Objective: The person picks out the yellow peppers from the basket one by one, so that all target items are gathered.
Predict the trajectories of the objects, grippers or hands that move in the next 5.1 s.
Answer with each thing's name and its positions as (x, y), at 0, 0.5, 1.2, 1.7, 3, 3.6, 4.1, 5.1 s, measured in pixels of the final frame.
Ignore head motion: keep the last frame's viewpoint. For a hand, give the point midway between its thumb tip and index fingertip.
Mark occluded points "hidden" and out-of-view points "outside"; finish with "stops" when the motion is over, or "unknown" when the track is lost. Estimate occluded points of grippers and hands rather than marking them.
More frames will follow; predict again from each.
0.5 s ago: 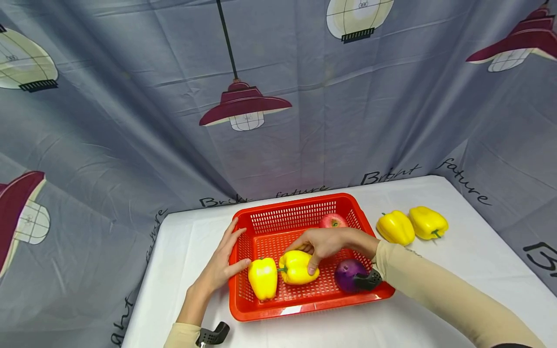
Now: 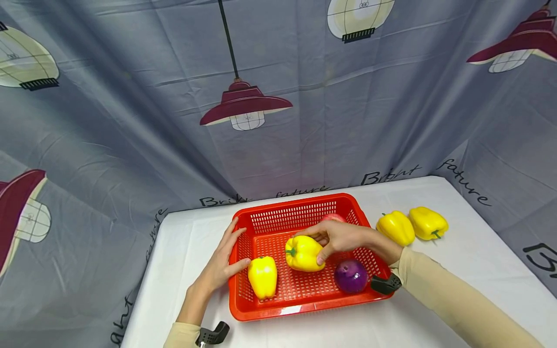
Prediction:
yellow bell pepper: (305, 253) (314, 244) (346, 235) (368, 236) (424, 269) (421, 274) (419, 273) (414, 272)
right hand: (308, 252) (320, 241) (357, 232) (383, 234) (441, 269) (437, 272) (434, 268) (438, 260)

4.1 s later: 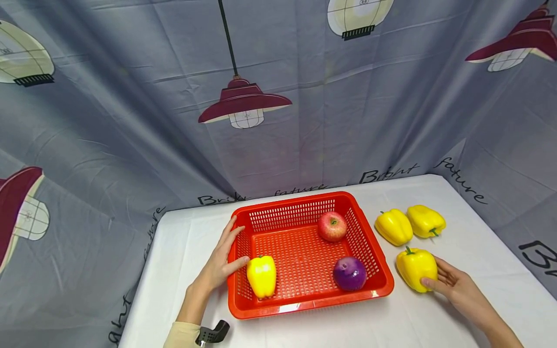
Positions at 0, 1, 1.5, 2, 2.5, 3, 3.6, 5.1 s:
right hand: (432, 266) (436, 258) (442, 256) (431, 249) (397, 241) (364, 238) (335, 245) (285, 262)

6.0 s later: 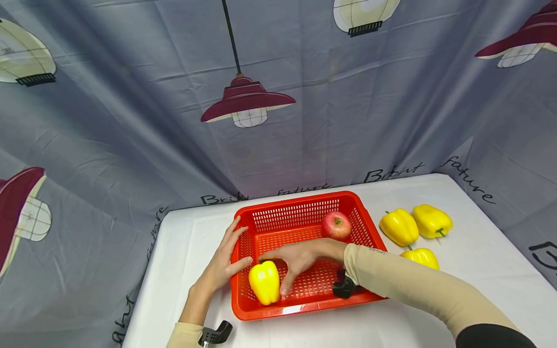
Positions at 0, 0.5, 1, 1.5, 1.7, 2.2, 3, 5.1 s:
yellow bell pepper: (265, 282) (267, 284) (273, 277) (278, 269) (281, 266) (298, 258) (341, 255) hidden
right hand: (273, 277) (268, 284) (273, 277) (278, 268) (282, 264) (299, 254) (344, 250) unknown

